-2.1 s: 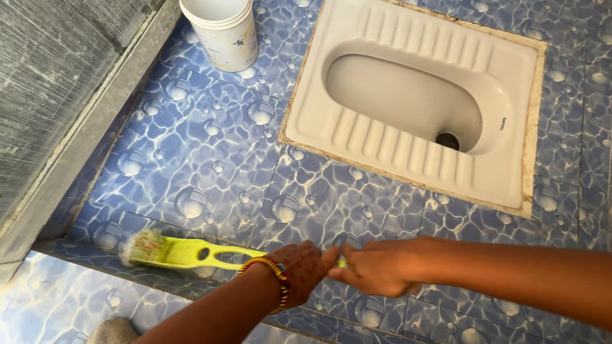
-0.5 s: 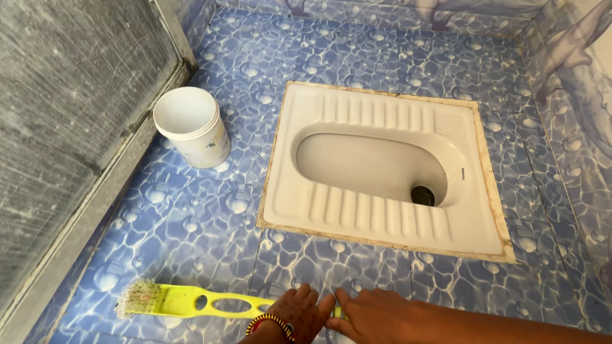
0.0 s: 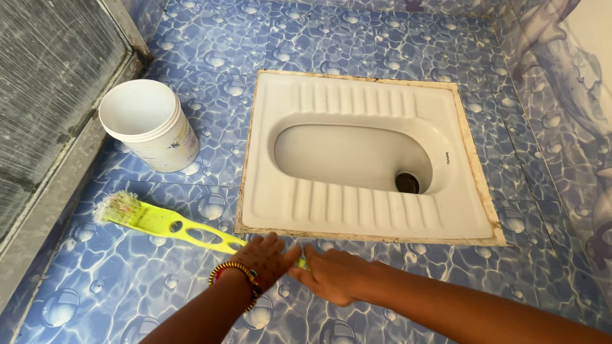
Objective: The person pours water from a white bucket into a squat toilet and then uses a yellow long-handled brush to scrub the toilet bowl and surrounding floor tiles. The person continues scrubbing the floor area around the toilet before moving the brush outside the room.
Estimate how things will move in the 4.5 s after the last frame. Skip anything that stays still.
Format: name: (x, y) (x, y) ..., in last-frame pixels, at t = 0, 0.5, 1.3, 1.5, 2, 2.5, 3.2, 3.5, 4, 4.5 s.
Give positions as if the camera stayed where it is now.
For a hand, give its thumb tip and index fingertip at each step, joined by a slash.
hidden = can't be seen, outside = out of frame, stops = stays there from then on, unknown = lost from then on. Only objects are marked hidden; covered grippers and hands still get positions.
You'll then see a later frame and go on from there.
yellow long-handled scrub brush: (222, 241) (287, 228) (275, 233) (272, 231) (298, 185) (367, 186) (415, 233) (450, 258) (318, 245) (453, 282)
left hand: (280, 271)/(295, 249) (328, 271)/(353, 246) (322, 262)/(341, 251) (318, 261)/(324, 238) (319, 212)/(301, 225) (338, 204)/(322, 199) (386, 235)/(383, 210) (419, 261)/(414, 239) (273, 242)/(290, 212) (426, 286)/(412, 268)
right hand: (294, 272)/(314, 252) (356, 269)/(373, 251) (350, 266)/(361, 272) (334, 275)/(337, 279) (319, 266)/(313, 282) (378, 223)/(388, 177) (437, 258)/(431, 236) (474, 285)/(468, 257) (338, 311)/(340, 254) (478, 295)/(465, 278)

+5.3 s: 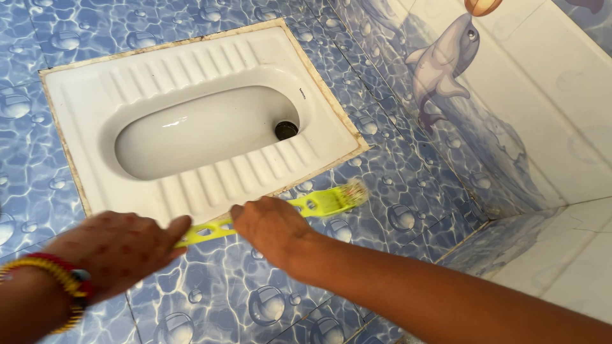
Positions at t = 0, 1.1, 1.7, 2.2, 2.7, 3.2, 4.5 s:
yellow long-handled scrub brush: (230, 225) (230, 254) (358, 219) (205, 247) (336, 228) (278, 235) (267, 225)
left hand: (185, 255)/(176, 225) (184, 279)/(172, 257) (320, 240)/(320, 229) (154, 276)/(152, 243) (305, 247)/(297, 240) (245, 253)/(241, 230) (237, 249)/(223, 237)
right hand: (267, 234)/(250, 221) (261, 260)/(254, 261) (383, 219)/(374, 216) (246, 253)/(236, 253) (360, 231)/(349, 227) (307, 238)/(296, 235) (294, 224)/(284, 221)

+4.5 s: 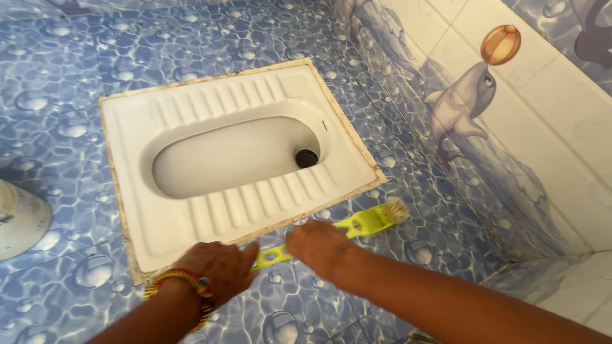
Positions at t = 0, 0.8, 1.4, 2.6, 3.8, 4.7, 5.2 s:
yellow long-handled scrub brush: (284, 251) (349, 217) (391, 250) (393, 238) (387, 252) (329, 209) (349, 210)
left hand: (255, 272)/(242, 259) (323, 237)/(316, 233) (361, 283)/(353, 256) (366, 258)/(357, 238) (363, 263)/(352, 253) (307, 226)/(300, 220) (332, 222)/(319, 211)
right hand: (310, 252)/(300, 248) (369, 214)/(360, 206) (419, 255)/(400, 242) (416, 243)/(401, 228) (408, 255)/(396, 247) (353, 210)/(341, 199) (371, 212)/(362, 205)

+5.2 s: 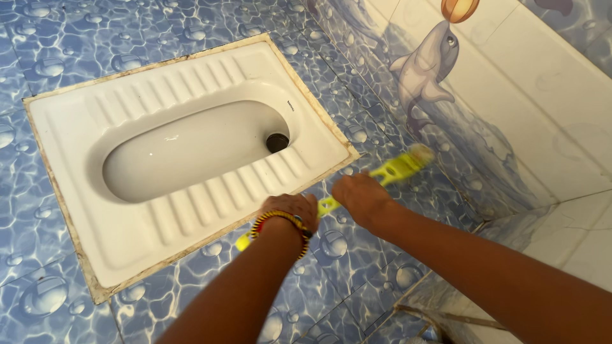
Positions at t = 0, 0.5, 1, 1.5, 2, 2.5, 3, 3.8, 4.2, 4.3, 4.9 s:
yellow long-handled scrub brush: (333, 202) (312, 187) (362, 245) (314, 166) (354, 232) (330, 202) (331, 196) (333, 200) (348, 144) (349, 146) (344, 116)
left hand: (316, 217)/(302, 206) (293, 202)/(285, 201) (338, 263)/(328, 251) (294, 186)/(286, 181) (340, 266)/(322, 246) (310, 224)/(300, 217) (318, 223)/(307, 213) (330, 223)/(311, 227) (352, 208)/(331, 182) (364, 209)/(334, 186) (373, 172)/(342, 151)
right hand: (355, 201)/(345, 195) (333, 181)/(314, 168) (384, 247)/(375, 243) (341, 165)/(331, 155) (378, 233)/(369, 226) (353, 197)/(349, 189) (357, 191)/(347, 181) (349, 190)/(342, 184) (347, 145)/(353, 149) (342, 156)/(354, 150) (339, 126)/(349, 113)

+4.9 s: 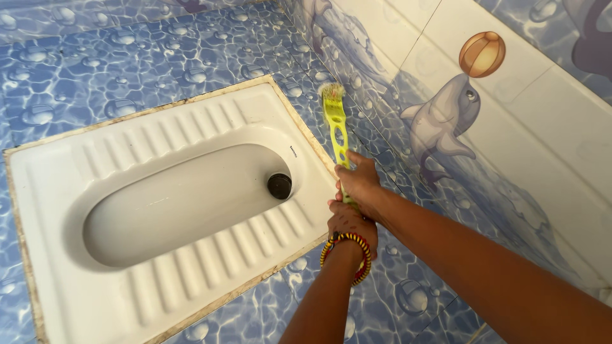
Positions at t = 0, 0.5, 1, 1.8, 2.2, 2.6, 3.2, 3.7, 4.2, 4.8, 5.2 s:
yellow long-handled scrub brush: (342, 158) (357, 185) (364, 196) (346, 174) (377, 234) (363, 237) (415, 281) (330, 212) (390, 272) (350, 228) (358, 231)
left hand: (375, 224)/(339, 195) (383, 274)/(347, 247) (375, 282)/(351, 256) (334, 248)/(327, 213) (314, 300)/(324, 257) (291, 310)/(302, 267) (331, 311)/(348, 286) (256, 277)/(271, 238) (311, 323)/(326, 284) (280, 293)/(293, 257) (285, 290)/(296, 258)
right hand: (337, 168)/(348, 151) (350, 205)/(364, 188) (354, 217)/(367, 198) (333, 188)/(353, 176) (354, 242)/(386, 239) (334, 247)/(371, 241) (384, 277)/(415, 285) (301, 223)/(332, 216) (356, 277)/(395, 279) (318, 238)/(356, 230) (324, 237)/(362, 232)

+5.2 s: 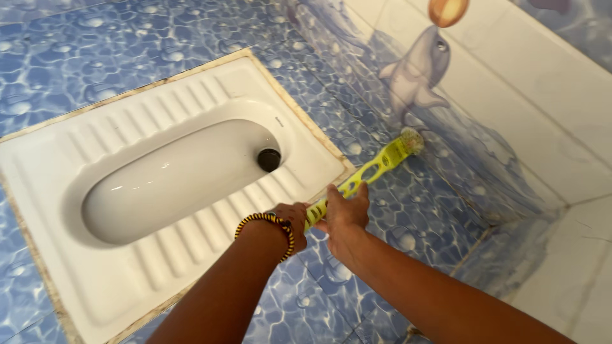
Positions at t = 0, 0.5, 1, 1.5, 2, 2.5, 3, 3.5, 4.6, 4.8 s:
yellow long-handled scrub brush: (358, 180) (409, 227) (352, 189) (420, 247) (347, 167) (395, 232) (319, 140) (341, 157) (303, 109) (248, 115)
left hand: (297, 241)/(303, 214) (330, 278)/(341, 247) (288, 246)/(294, 214) (334, 293)/(338, 265) (289, 231)/(290, 200) (315, 289)/(323, 260) (283, 209)/(277, 188) (312, 231)/(304, 224) (301, 182)/(281, 163) (269, 171)/(246, 158)
right hand: (327, 187)/(361, 182) (379, 232)/(414, 234) (322, 194)/(359, 191) (384, 246)/(419, 248) (319, 181)/(351, 171) (361, 238)/(399, 237) (295, 160)/(323, 146) (319, 181)/(340, 166) (291, 128)/(312, 110) (242, 128)/(256, 112)

